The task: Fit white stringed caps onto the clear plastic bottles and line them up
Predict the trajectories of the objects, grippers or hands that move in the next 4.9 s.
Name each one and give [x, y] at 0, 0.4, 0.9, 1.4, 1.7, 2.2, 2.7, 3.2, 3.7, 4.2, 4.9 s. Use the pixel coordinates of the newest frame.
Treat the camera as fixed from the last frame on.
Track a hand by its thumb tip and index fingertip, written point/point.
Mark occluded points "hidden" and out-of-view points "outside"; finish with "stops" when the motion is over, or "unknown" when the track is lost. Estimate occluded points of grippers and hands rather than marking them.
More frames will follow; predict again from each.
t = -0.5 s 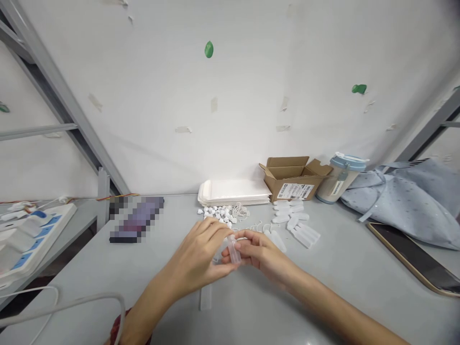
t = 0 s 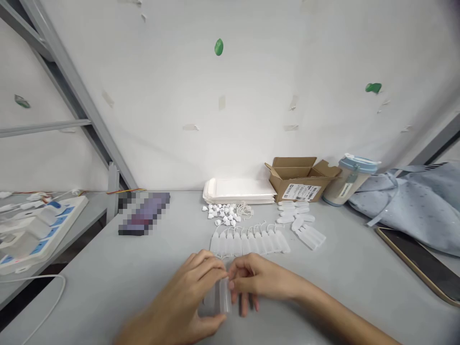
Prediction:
clear plastic bottle: hidden hidden hidden hidden hidden hidden hidden [286, 219] [280, 216] [270, 211] [270, 210]
white stringed cap: hidden hidden hidden hidden hidden hidden hidden [249, 204] [243, 196] [257, 203] [259, 201]
left hand: [216, 307]/[232, 284] [211, 308]/[228, 289] [209, 308]/[228, 291] [207, 303]/[227, 286] [207, 303]/[227, 283] [220, 298]/[235, 278] [244, 208]/[246, 208] [248, 203]/[250, 207] [247, 196]/[248, 198] [261, 202]/[260, 202] [262, 201]/[262, 203]
right hand: [229, 288]/[230, 287] [230, 290]/[231, 291] [228, 292]/[232, 293] [229, 291]/[229, 292] [229, 291]/[230, 292] [229, 283]/[232, 286] [287, 213]/[277, 210] [293, 220]/[283, 217] [285, 219]/[278, 216] [270, 212]/[266, 207] [268, 214]/[262, 204]

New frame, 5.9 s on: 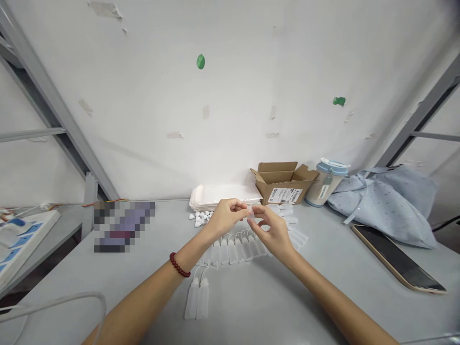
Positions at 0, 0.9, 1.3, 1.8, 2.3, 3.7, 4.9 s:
clear plastic bottle: [252, 215] [252, 224] [237, 255] [214, 305] [214, 300] stops
white stringed cap: [249, 207] hidden hidden hidden hidden [214, 281] [214, 281]
white stringed cap: hidden hidden hidden hidden hidden [228, 212] [237, 208]
left hand: [253, 211]/[251, 212] [259, 233]/[267, 218] [235, 263]/[244, 243] [205, 324]/[222, 307] [202, 314]/[216, 299] [228, 214]/[231, 214] [237, 209]/[241, 213]
right hand: [251, 218]/[249, 211] [256, 216]/[248, 216] [238, 242]/[229, 242] [226, 307]/[234, 311] [227, 300]/[232, 307] [270, 208]/[263, 207] [270, 214]/[266, 208]

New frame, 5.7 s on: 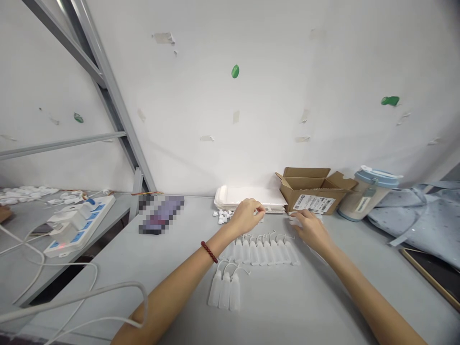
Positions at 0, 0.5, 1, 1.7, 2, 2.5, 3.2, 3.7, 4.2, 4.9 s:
clear plastic bottle: [295, 222] [296, 223] [293, 225] [288, 222] [281, 223] [279, 223] [276, 221] [277, 221] [278, 222] [277, 226]
white stringed cap: [259, 211] [260, 210] [260, 213] [266, 217] [268, 218] [269, 217] [270, 216] stops
left hand: [262, 212]/[266, 217] [262, 212]/[266, 218] [263, 215]/[267, 220] [271, 219]/[271, 224] [272, 221]/[272, 226] [273, 221]/[273, 226] [274, 218]/[271, 221] [274, 219]/[274, 219] [278, 219]/[277, 221] [281, 231]/[283, 222]
right hand: [297, 224]/[290, 216] [303, 226]/[293, 217] [302, 228]/[290, 220] [286, 221]/[278, 215] [282, 223]/[274, 217] [280, 223]/[271, 216] [277, 225]/[269, 213] [277, 224]/[270, 214] [277, 222]/[274, 218] [279, 216]/[274, 220]

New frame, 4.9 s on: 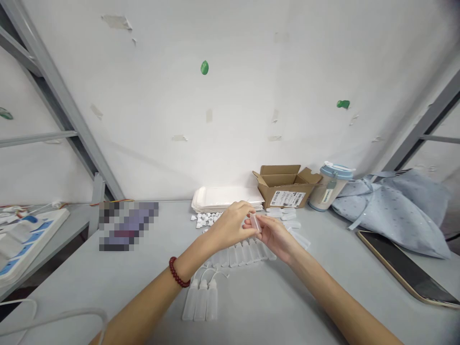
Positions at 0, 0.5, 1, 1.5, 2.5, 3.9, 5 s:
clear plastic bottle: [255, 224] [256, 230] [249, 248] [224, 306] [221, 304] stops
white stringed cap: [252, 215] [253, 219] hidden hidden hidden [223, 283] [223, 283]
left hand: [257, 230]/[259, 220] [256, 235]/[260, 223] [247, 256]/[251, 238] [222, 330]/[231, 295] [219, 320]/[229, 291] [244, 213]/[243, 208] [241, 208]/[241, 211]
right hand: [255, 215]/[250, 219] [255, 217]/[246, 220] [246, 238]/[257, 252] [236, 314]/[255, 321] [236, 307]/[252, 318] [278, 213]/[271, 209] [278, 217]/[268, 212]

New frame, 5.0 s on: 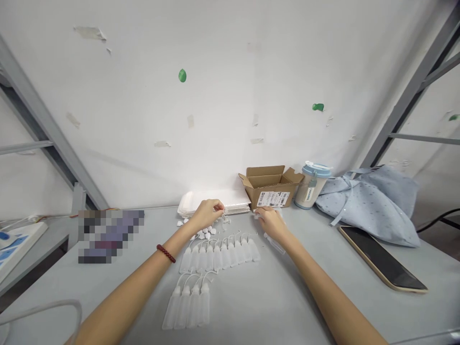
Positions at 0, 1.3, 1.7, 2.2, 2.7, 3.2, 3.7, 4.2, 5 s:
clear plastic bottle: hidden hidden hidden hidden hidden [261, 213] [260, 218] [246, 222] [240, 222]
white stringed cap: [222, 210] [221, 208] [225, 209] [229, 213] [212, 220] [201, 226] [201, 229] [212, 236] [213, 233]
left hand: [225, 210]/[226, 214] [223, 208]/[224, 209] [226, 210]/[230, 209] [228, 216]/[232, 211] [212, 220]/[216, 221] [198, 227]/[202, 228] [200, 231]/[205, 231] [210, 237]/[215, 238] [211, 234]/[213, 234]
right hand: [264, 218]/[255, 213] [265, 220]/[255, 214] [248, 220]/[239, 212] [235, 228]/[231, 214] [232, 229]/[233, 207] [264, 213]/[258, 211] [266, 222]/[256, 218] [247, 225]/[237, 224] [238, 221]/[236, 214]

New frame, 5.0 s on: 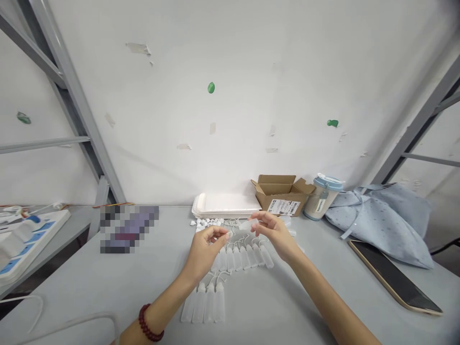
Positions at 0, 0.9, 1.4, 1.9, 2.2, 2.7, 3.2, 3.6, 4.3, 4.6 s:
clear plastic bottle: [255, 226] [240, 238] [236, 246] [235, 245] [235, 243] [236, 246] [239, 243] [239, 246] [245, 265] [247, 286]
white stringed cap: [229, 234] [230, 236] [231, 241] [231, 240] [231, 238] [231, 238] [235, 235] [237, 234] [242, 252] [244, 271]
left hand: [228, 235]/[229, 235] [231, 236]/[231, 234] [234, 239]/[238, 239] [232, 237]/[234, 237] [233, 240]/[234, 236] [234, 240]/[232, 238] [232, 237]/[231, 233] [239, 252]/[243, 236] [243, 275]/[250, 255] [247, 301]/[249, 282]
right hand: [254, 225]/[251, 218] [243, 238]/[246, 236] [237, 244]/[244, 242] [235, 241]/[234, 242] [236, 240]/[233, 239] [232, 249]/[228, 241] [236, 236]/[231, 238] [237, 235]/[229, 239] [241, 253]/[249, 267] [243, 276]/[257, 289]

